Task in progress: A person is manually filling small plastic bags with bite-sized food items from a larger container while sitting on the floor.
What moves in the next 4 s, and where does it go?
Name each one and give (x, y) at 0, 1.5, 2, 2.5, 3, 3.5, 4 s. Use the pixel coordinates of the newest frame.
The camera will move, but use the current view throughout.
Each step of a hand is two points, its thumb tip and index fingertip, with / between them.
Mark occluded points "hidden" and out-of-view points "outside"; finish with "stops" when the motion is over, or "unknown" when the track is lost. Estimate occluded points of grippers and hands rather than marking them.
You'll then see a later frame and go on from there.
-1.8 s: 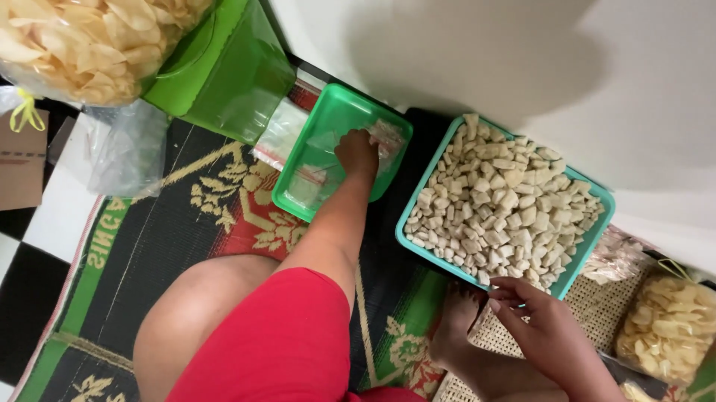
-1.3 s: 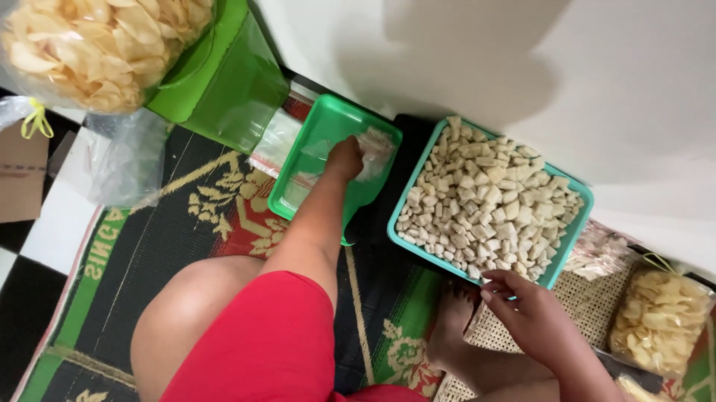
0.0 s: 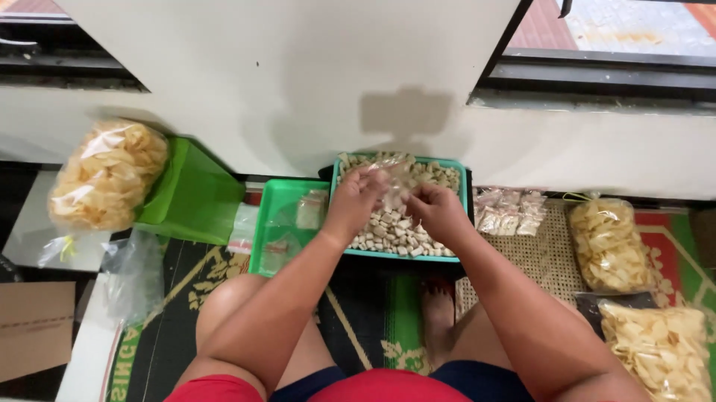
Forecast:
small clear zip bag: (392, 179) (396, 180) (391, 199) (377, 194) (382, 212) (378, 232) (361, 217)
left hand: (383, 178)/(378, 170) (386, 199)/(384, 197) (387, 194)/(384, 183) (398, 198)/(378, 184) (394, 220)/(382, 197) (389, 244)/(377, 229) (377, 223)/(362, 211)
right hand: (405, 199)/(406, 210) (401, 203)/(406, 200) (397, 217)/(400, 211) (388, 220)/(396, 218) (398, 228)/(381, 209) (400, 250)/(373, 227) (447, 175)/(447, 168)

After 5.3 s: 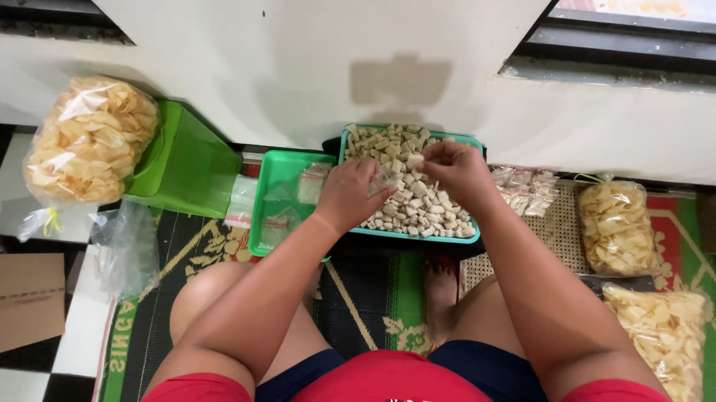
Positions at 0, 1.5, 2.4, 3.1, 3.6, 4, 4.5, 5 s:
small clear zip bag: (380, 181) (403, 183) (396, 184) (375, 163) (372, 161) (378, 164) (383, 175) (376, 177)
beige snack piece: (415, 162) (396, 193) (382, 185) (360, 174) (357, 169) (361, 172) hidden hidden
beige snack piece: hidden hidden hidden hidden (414, 162) (413, 164) (407, 174) (388, 177)
left hand: (391, 188)/(374, 182) (393, 180)/(396, 184) (389, 181)/(388, 181) (359, 155)/(362, 158) (361, 162)/(360, 155) (366, 167)/(364, 156) (381, 179)/(373, 170) (382, 180)/(370, 170)
right hand: (421, 171)/(424, 161) (433, 197)/(413, 191) (424, 193)/(411, 193) (418, 192)/(422, 187) (418, 164)/(423, 156) (417, 168)/(420, 160) (408, 173)/(414, 170) (395, 182)/(401, 178)

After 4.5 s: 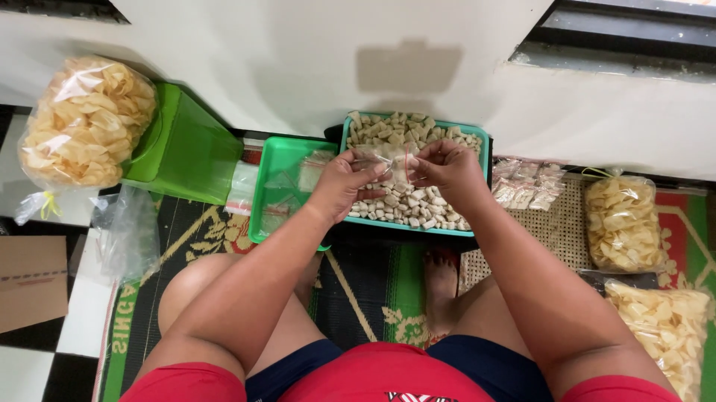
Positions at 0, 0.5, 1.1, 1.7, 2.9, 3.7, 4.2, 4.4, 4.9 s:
small clear zip bag: (386, 164) (378, 166) (378, 164) (381, 166) (352, 136) (364, 151) (378, 150) (389, 152) (405, 155)
beige snack piece: hidden hidden (358, 167) (360, 171) (331, 148) (342, 160) hidden hidden hidden
beige snack piece: (411, 163) (391, 166) (379, 159) (372, 157) (327, 126) (342, 143) (355, 142) (366, 143) (385, 146)
beige snack piece: hidden hidden hidden hidden hidden hidden (430, 127) (437, 142) (440, 162)
left hand: (384, 168)/(376, 159) (385, 169)/(373, 158) (381, 165)/(369, 153) (387, 169)/(378, 158) (333, 120)/(341, 130) (345, 134)/(353, 143) (367, 146)/(368, 145) (376, 146)/(379, 144) (396, 150)/(399, 147)
right hand: (411, 163)/(418, 159) (398, 171)/(404, 168) (396, 178)/(399, 163) (398, 178)/(390, 171) (434, 156)/(429, 146) (401, 153)/(401, 147) (436, 128)/(441, 128) (444, 145)/(447, 138) (446, 164)/(448, 156)

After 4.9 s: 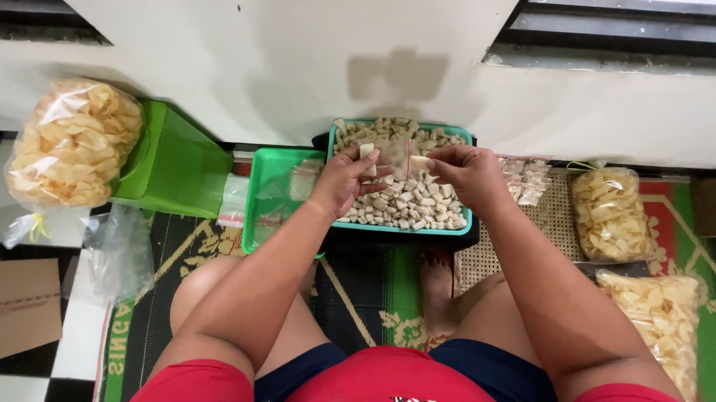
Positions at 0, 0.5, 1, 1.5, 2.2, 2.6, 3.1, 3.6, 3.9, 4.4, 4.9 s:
small clear zip bag: (387, 159) (390, 166) (386, 166) (390, 168) (389, 169) (376, 159) (366, 153) (367, 158) (370, 162) (362, 156) (369, 158)
beige snack piece: (367, 151) (369, 155) (365, 155) (369, 159) (369, 161) (352, 150) (343, 145) (346, 153) (347, 155) (339, 151) (346, 152)
beige snack piece: (421, 163) (404, 171) (401, 173) (398, 178) (385, 182) (371, 170) (363, 165) (363, 171) (364, 174) (358, 169) (365, 170)
left hand: (378, 153)/(381, 151) (380, 157)/(385, 155) (376, 158)/(381, 156) (380, 162)/(384, 162) (381, 165)/(386, 161) (363, 152)/(369, 148) (354, 146)/(356, 144) (350, 148)/(359, 149) (351, 150)/(360, 153) (345, 144)/(349, 152) (352, 143)/(354, 153)
right hand: (426, 165)/(429, 157) (408, 170)/(410, 165) (415, 175)/(414, 168) (415, 183)/(406, 172) (416, 188)/(398, 177) (427, 166)/(409, 153) (425, 167)/(422, 158) (408, 166)/(412, 157) (403, 173)/(405, 163) (409, 153)/(403, 142) (412, 165)/(415, 154)

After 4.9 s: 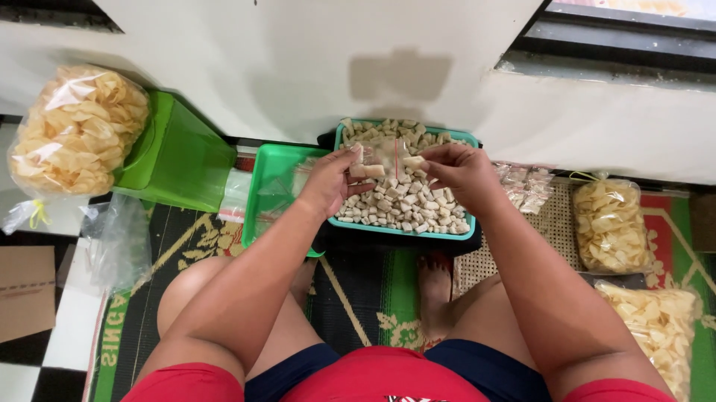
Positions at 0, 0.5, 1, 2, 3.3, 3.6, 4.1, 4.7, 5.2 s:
beige snack piece: (374, 172) (380, 177) (381, 179) (383, 183) (369, 165) (370, 169) (368, 170) (378, 175) (383, 179)
beige snack piece: (414, 163) (403, 163) (390, 164) (380, 162) (363, 145) (365, 148) (362, 150) (374, 155) (379, 159)
beige snack piece: hidden hidden hidden hidden (420, 167) (427, 165) (415, 152) (412, 163) (400, 168)
left hand: (362, 144)/(364, 154) (374, 154)/(379, 157) (385, 169)/(379, 162) (383, 168)/(378, 164) (367, 150)/(363, 148) (369, 154)/(364, 152) (365, 155)/(362, 152) (376, 161)/(372, 158) (381, 166)/(378, 163)
right hand: (421, 169)/(424, 158) (410, 167)/(416, 162) (399, 172)/(406, 168) (401, 177)/(396, 170) (422, 175)/(419, 161) (426, 169)/(425, 162) (420, 153)/(423, 150) (417, 167)/(422, 158) (407, 170)/(411, 161)

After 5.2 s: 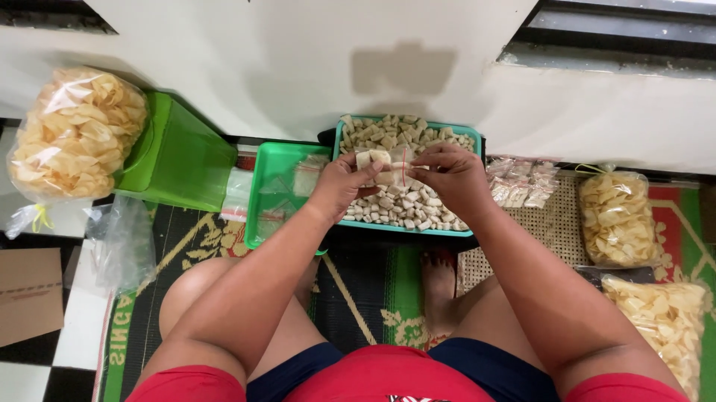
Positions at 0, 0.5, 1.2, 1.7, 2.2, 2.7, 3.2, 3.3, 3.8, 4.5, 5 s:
small clear zip bag: (385, 166) (384, 167) (385, 169) (384, 172) (379, 168) (368, 156) (372, 158) (373, 159) (376, 165) (383, 166) (386, 170)
beige snack piece: (362, 160) (362, 162) (365, 162) (364, 164) (357, 160) (346, 152) (350, 153) (351, 155) (354, 159) (363, 158) (366, 161)
beige snack piece: (379, 156) (377, 157) (381, 159) (379, 162) (372, 157) (363, 147) (367, 149) (368, 150) (370, 155) (379, 155) (382, 158)
beige snack piece: (401, 166) (393, 168) (387, 172) (384, 173) (377, 168) hidden hidden hidden hidden hidden hidden
beige snack piece: hidden hidden hidden hidden hidden hidden hidden (407, 170) (412, 159) (416, 157) (401, 169)
left hand: (382, 164)/(379, 161) (380, 163)/(376, 160) (382, 165)/(379, 161) (385, 170)/(380, 165) (381, 163)/(374, 159) (370, 155)/(363, 150) (370, 157)/(365, 154) (370, 158)/(366, 154) (375, 165)/(370, 159) (383, 165)/(378, 160) (388, 169)/(381, 162)
right hand: (408, 168)/(412, 158) (405, 172)/(405, 166) (398, 178)/(398, 170) (399, 179)/(399, 175) (408, 170)/(404, 161) (415, 168)/(416, 163) (405, 176)/(405, 168) (405, 177)/(406, 166) (414, 161)/(413, 154) (418, 163)/(421, 155) (406, 172)/(408, 160)

